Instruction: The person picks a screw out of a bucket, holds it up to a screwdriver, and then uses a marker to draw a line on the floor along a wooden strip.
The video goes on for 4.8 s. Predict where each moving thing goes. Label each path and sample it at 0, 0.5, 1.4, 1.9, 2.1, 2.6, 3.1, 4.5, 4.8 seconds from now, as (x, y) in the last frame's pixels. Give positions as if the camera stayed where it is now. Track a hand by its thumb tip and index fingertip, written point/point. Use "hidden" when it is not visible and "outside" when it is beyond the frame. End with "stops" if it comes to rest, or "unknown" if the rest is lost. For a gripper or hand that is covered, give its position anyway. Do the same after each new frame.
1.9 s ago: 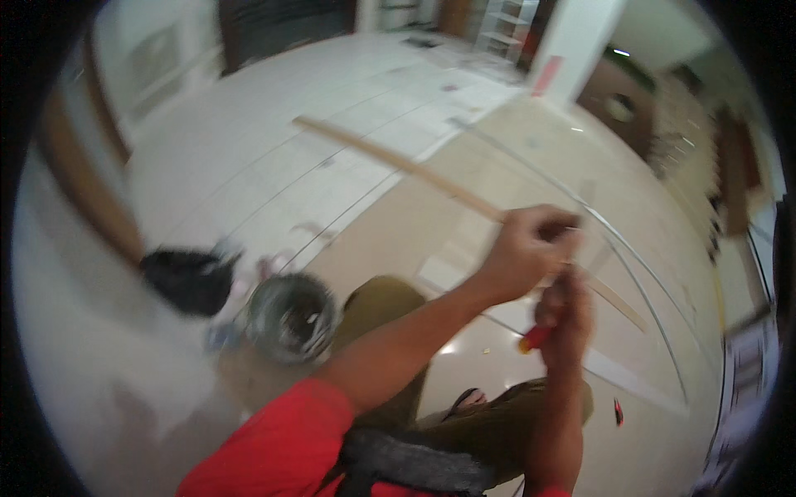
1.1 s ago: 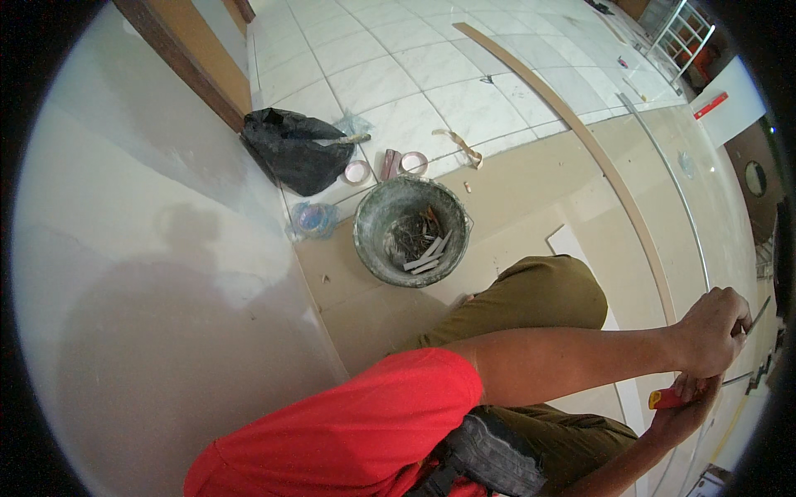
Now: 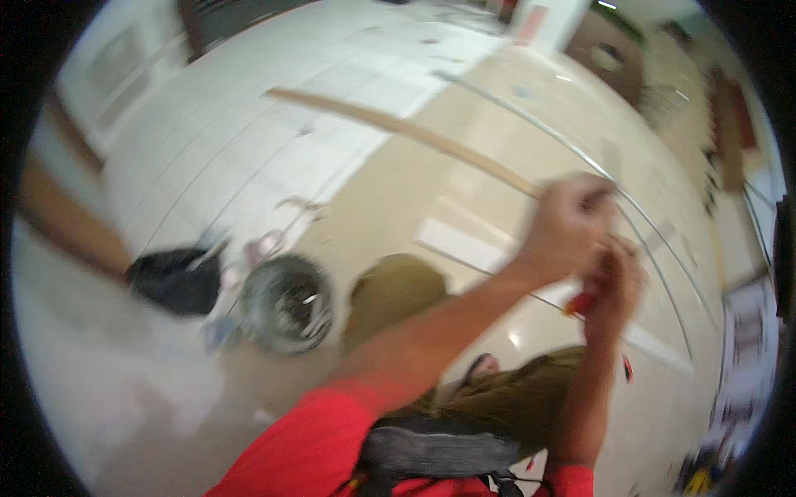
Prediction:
red and yellow screwdriver: (599, 288) (580, 267) (594, 264) (599, 262) (602, 269) (639, 284) (650, 294) (545, 335) hidden
long metal screwdriver bit: (612, 193) (553, 161) (567, 163) (570, 165) (594, 184) (657, 189) (307, 269) (318, 296) hidden
left hand: (612, 203)/(611, 197) (556, 171)/(557, 159) (572, 172)/(569, 166) (580, 174)/(571, 167) (596, 197)/(586, 184) (652, 204)/(644, 209) (314, 276)/(306, 271) (315, 294)/(315, 291) (314, 304)/(314, 301)
right hand: (620, 246)/(606, 239) (572, 237)/(560, 218) (582, 234)/(573, 217) (587, 230)/(573, 223) (600, 231)/(586, 235) (649, 246)/(638, 250) (631, 265)/(626, 263) (533, 336)/(529, 328) (543, 340)/(533, 327)

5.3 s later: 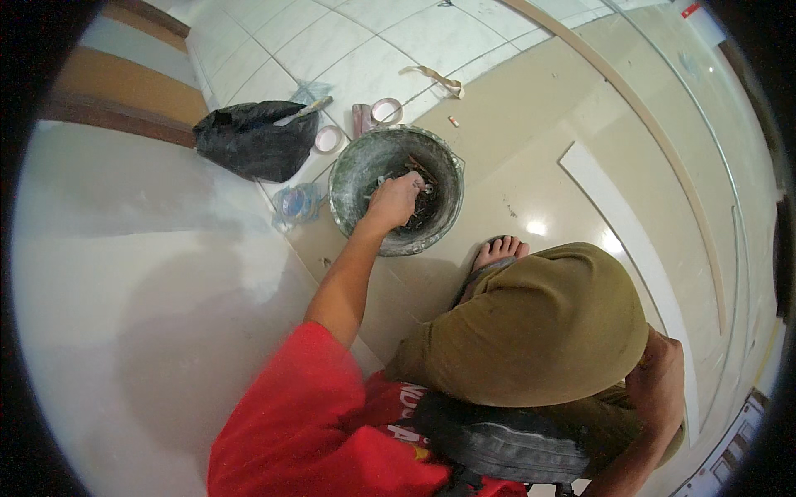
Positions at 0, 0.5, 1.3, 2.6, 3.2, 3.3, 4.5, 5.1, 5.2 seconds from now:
red and yellow screwdriver: hidden hidden hidden (643, 356) (747, 327) hidden (739, 276) stops
left hand: (411, 193)/(416, 187) (382, 182)/(384, 178) (376, 193)/(377, 192) (402, 185)/(393, 173) (531, 16)/(535, 16) unknown
right hand: (635, 352)/(634, 335) (633, 353)/(633, 333) (632, 348)/(629, 335) (632, 348)/(638, 342) (730, 299)/(736, 279) unknown

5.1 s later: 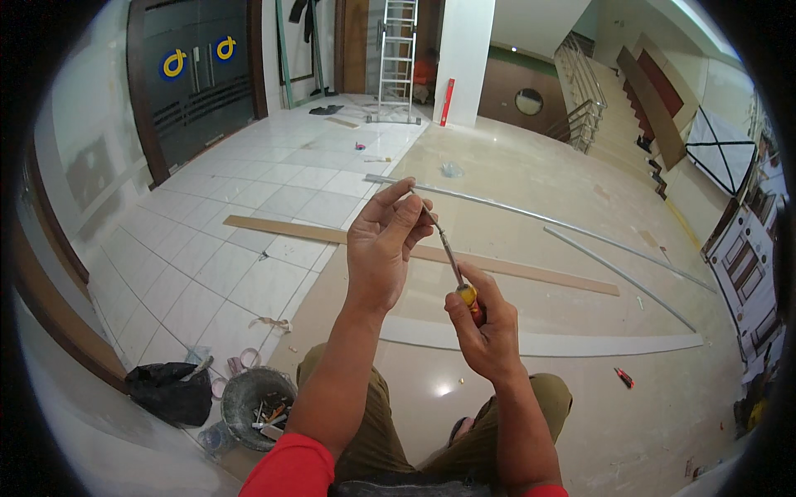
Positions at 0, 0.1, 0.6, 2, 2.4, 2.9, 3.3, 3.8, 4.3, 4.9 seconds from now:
red and yellow screwdriver: (465, 292) (463, 293) (466, 294) (463, 289) (471, 288) (466, 281) (455, 284) (442, 276) stops
long dark screw: (427, 210) (426, 211) (427, 205) (476, 187) (483, 185) (460, 181) (421, 179) (397, 185) (391, 191) (386, 197)
left hand: (412, 201)/(412, 184) (413, 202)/(413, 184) (421, 204)/(419, 184) (465, 238)/(476, 215) (479, 250)/(478, 215) (456, 231)/(469, 216) (421, 212)/(444, 207) (400, 205)/(381, 170) (387, 200)/(380, 170) (378, 195)/(374, 174)
right hand: (453, 299)/(460, 265) (453, 299)/(459, 267) (453, 298)/(459, 267) (474, 292)/(453, 272) (476, 291)/(464, 268) (458, 293)/(463, 274) (446, 304)/(461, 283) (443, 303)/(460, 277) (440, 306)/(454, 279) (448, 298)/(457, 278)

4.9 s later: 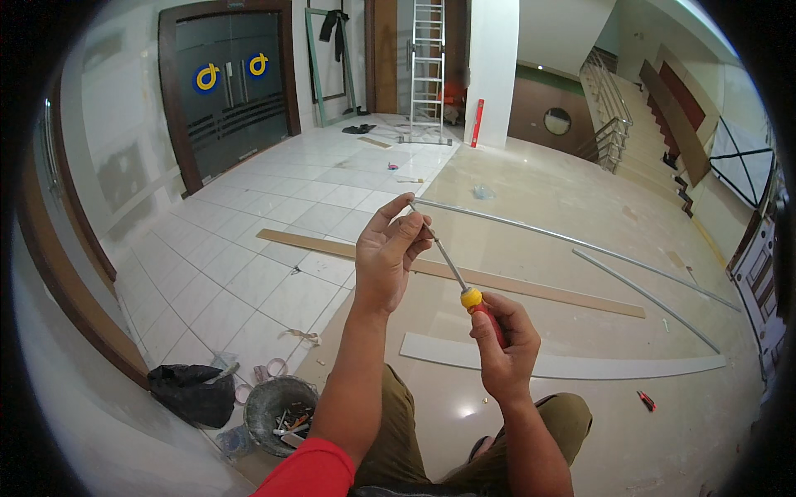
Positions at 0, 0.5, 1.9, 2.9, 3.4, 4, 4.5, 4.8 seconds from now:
long dark screw: (422, 220) (436, 225) (429, 221) (434, 229) (438, 232) (430, 222) (437, 217) (437, 225)
left hand: (414, 218)/(410, 197) (424, 220)/(417, 205) (429, 226)/(421, 198) (417, 224)/(425, 208) (418, 225)/(427, 211) (428, 227)/(419, 197) (444, 237)/(428, 195) (440, 240)/(424, 204)
right hand: (477, 317)/(486, 298) (492, 307)/(490, 296) (476, 318)/(489, 302) (489, 313)/(476, 307) (490, 313)/(478, 306) (480, 314)/(479, 304) (476, 316)/(486, 302) (467, 323)/(480, 296)

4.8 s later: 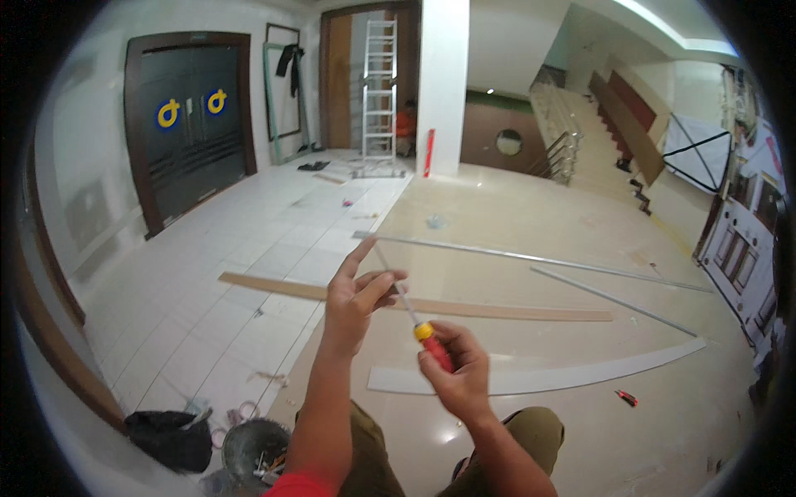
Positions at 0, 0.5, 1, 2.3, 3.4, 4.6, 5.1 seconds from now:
red and yellow screwdriver: (423, 332) (430, 321) (441, 320) (449, 309) (450, 312) (436, 325) (433, 328)
long dark screw: (383, 261) (372, 266) (409, 270) (424, 275) (426, 281) (418, 290) (415, 290)
left hand: (386, 276)/(369, 241) (380, 276)/(366, 250) (402, 282)/(405, 280) (414, 289)/(419, 289) (417, 288)/(425, 291) (414, 294)/(430, 281) (411, 291)/(426, 280)
right hand: (421, 352)/(431, 325) (426, 346)/(442, 318) (440, 345)/(455, 316) (446, 330)/(450, 314) (447, 331)/(452, 314) (436, 340)/(437, 301) (432, 339)/(435, 301)

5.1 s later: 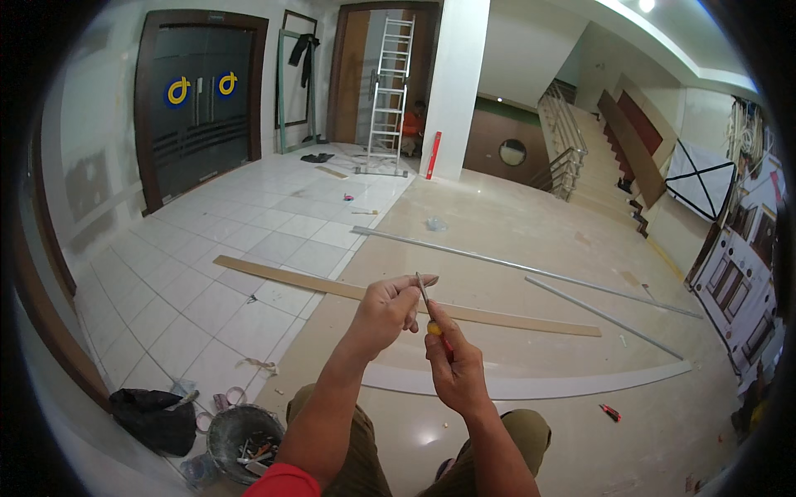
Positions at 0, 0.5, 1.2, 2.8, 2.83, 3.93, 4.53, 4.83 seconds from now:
red and yellow screwdriver: (435, 327) (439, 326) (442, 327) (420, 307) (423, 306) (423, 309) (442, 302) (474, 318)
long dark screw: (420, 288) (421, 288) (427, 293) (391, 259) (394, 259) (395, 269) (415, 267) (424, 272)
left hand: (418, 289)/(432, 280) (417, 289)/(434, 280) (435, 296)/(442, 287) (383, 259)/(390, 258) (383, 259)/(391, 258) (386, 271)/(391, 257) (404, 272)/(407, 257) (416, 275)/(415, 258)
right hand: (434, 337)/(440, 300) (435, 337)/(440, 302) (434, 339)/(444, 307) (432, 339)/(443, 313) (434, 338)/(446, 313) (426, 335)/(438, 305) (444, 328)/(453, 313) (461, 344)/(478, 319)

